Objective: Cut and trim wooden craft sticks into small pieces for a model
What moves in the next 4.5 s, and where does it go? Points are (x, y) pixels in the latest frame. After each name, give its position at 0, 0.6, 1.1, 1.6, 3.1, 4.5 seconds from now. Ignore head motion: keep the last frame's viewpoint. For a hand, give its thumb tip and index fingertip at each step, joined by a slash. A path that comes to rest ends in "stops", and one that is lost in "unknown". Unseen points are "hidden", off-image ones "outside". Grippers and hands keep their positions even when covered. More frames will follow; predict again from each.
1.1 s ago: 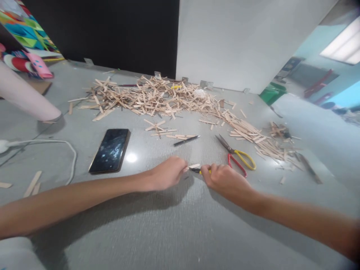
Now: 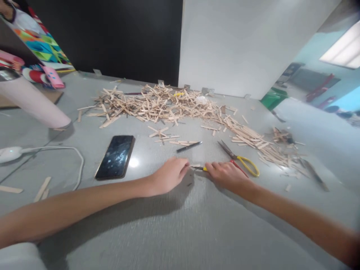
yellow and black utility knife: (207, 170) (213, 175) (208, 180) (218, 180) hidden (213, 181)
wooden craft stick: (193, 166) (188, 159) (190, 162) (194, 164) (184, 160) (189, 162)
left hand: (192, 167)/(186, 176) (195, 172)/(191, 148) (196, 180)/(195, 154) (197, 182)/(198, 155) (193, 178)/(194, 151) (197, 182)/(198, 154)
right hand: (209, 168)/(212, 171) (211, 178)/(208, 179) (209, 184)/(205, 183) (213, 189)/(208, 189) unknown

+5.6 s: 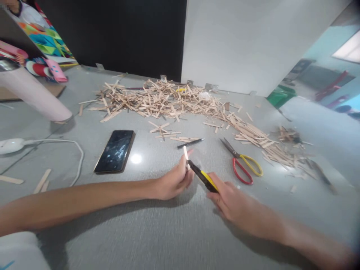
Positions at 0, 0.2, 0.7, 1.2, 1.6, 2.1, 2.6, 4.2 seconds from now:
yellow and black utility knife: (207, 180) (213, 178) (218, 183) (219, 183) (225, 188) (278, 157) (222, 160) (224, 175)
wooden craft stick: (187, 157) (188, 160) (192, 163) (196, 169) (196, 178) (196, 182) (200, 177) hidden
left hand: (196, 176)/(196, 149) (196, 178)/(196, 151) (198, 182)/(200, 153) (204, 178)/(202, 167) (205, 190)/(198, 185) (201, 184)/(198, 183) (204, 180)/(207, 185) (180, 144)/(189, 143)
right hand: (209, 193)/(207, 188) (212, 195)/(210, 196) (214, 193)/(214, 194) (212, 186)/(218, 198) (225, 194)/(236, 206) (244, 169)/(252, 177) (216, 163)/(222, 167) (239, 164)/(239, 162)

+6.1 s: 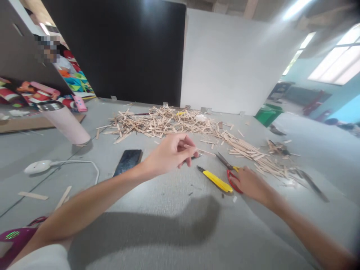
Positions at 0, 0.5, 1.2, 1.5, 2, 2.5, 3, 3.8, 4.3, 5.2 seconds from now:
scissors with red and yellow handles: (231, 169) (233, 157) (228, 199) (225, 200) (225, 201) (225, 202) (224, 202) (224, 204) (224, 204) (225, 199)
wooden craft stick: (202, 151) (205, 143) (216, 168) (220, 171) (225, 175) (222, 176) (222, 175) (223, 177) (223, 177) (221, 175)
left hand: (195, 148)/(194, 152) (197, 145)/(199, 151) (214, 172)/(210, 191) (214, 176)/(211, 196) (215, 181)/(213, 200) (215, 185)/(215, 202) (215, 185)/(214, 203) (215, 186)/(211, 206) (214, 188)/(212, 205) (213, 182)/(213, 200)
right hand: (234, 174)/(238, 178) (226, 158)/(229, 164) (223, 224)/(203, 195) (220, 231)/(206, 198) (217, 228)/(209, 202) (217, 207)/(209, 205) (215, 207)/(208, 210) (213, 210)/(208, 216) (216, 208)/(210, 213) (219, 214)/(202, 197)

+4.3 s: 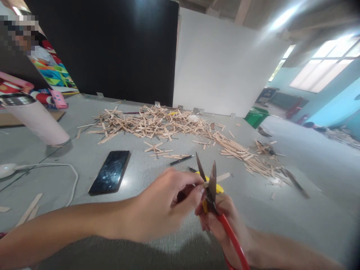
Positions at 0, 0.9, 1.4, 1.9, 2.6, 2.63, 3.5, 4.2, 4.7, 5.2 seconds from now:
scissors with red and yellow handles: (214, 209) (215, 204) (215, 204) (213, 204) (213, 197) (214, 197) (214, 200) (216, 208) stops
wooden craft stick: (214, 180) (212, 178) (213, 180) (210, 180) (201, 159) (202, 160) (208, 174) (211, 182) stops
left hand: (205, 192)/(202, 210) (203, 185)/(204, 204) (203, 190)/(204, 208) (203, 191)/(205, 210) (193, 163)/(198, 180) (195, 164)/(199, 181) (201, 181)/(196, 201) (204, 188)/(206, 208) stops
right hand: (206, 213)/(201, 218) (209, 221)/(192, 202) (203, 209)/(199, 207) (201, 207)/(200, 213) (209, 206)/(194, 199) (209, 206)/(195, 199) (209, 209)/(197, 199) (207, 220)/(196, 210) stops

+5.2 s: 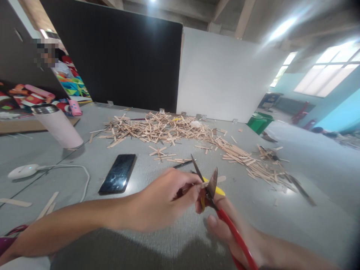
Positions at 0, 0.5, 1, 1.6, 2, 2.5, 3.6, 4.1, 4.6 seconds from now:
scissors with red and yellow handles: (215, 206) (214, 208) (214, 207) (214, 206) (214, 205) (213, 205) (216, 197) (218, 198) (220, 194)
wooden craft stick: (210, 183) (211, 184) (209, 183) (209, 182) (209, 181) (209, 181) (197, 156) (207, 174) (203, 161)
left hand: (204, 190)/(206, 208) (201, 194)/(207, 208) (203, 191)/(208, 207) (203, 189)/(206, 208) (203, 188)/(204, 207) (205, 188)/(203, 207) (188, 164)/(193, 175) (200, 171)/(201, 189) (200, 167)/(199, 183)
right hand: (206, 216)/(198, 210) (204, 211)/(197, 212) (203, 208)/(199, 217) (203, 208)/(202, 221) (202, 207)/(203, 221) (202, 205)/(202, 219) (218, 210)/(197, 209) (219, 208)/(202, 211) (216, 201)/(201, 204)

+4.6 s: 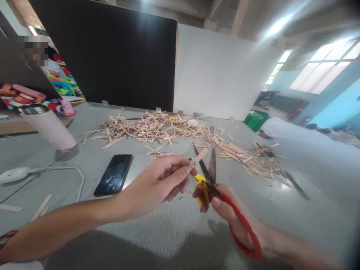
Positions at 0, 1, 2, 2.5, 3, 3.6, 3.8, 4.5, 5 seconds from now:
scissors with red and yellow handles: (215, 191) (208, 201) (208, 200) (209, 193) (210, 192) (210, 191) (210, 190) (209, 182) (210, 181)
wooden craft stick: (197, 159) (205, 180) (204, 179) (206, 171) (181, 136) (189, 147) (189, 147) (174, 126) (183, 136)
left hand: (195, 165)/(194, 181) (200, 188)/(199, 205) (203, 187)/(203, 208) (199, 176)/(194, 197) (171, 146)/(169, 161) (181, 153)/(178, 171) (180, 153)/(177, 172) (172, 133)/(173, 149) (177, 140)/(179, 156)
right hand: (211, 198)/(197, 201) (203, 211)/(192, 208) (197, 206)/(197, 217) (208, 206)/(194, 206) unknown

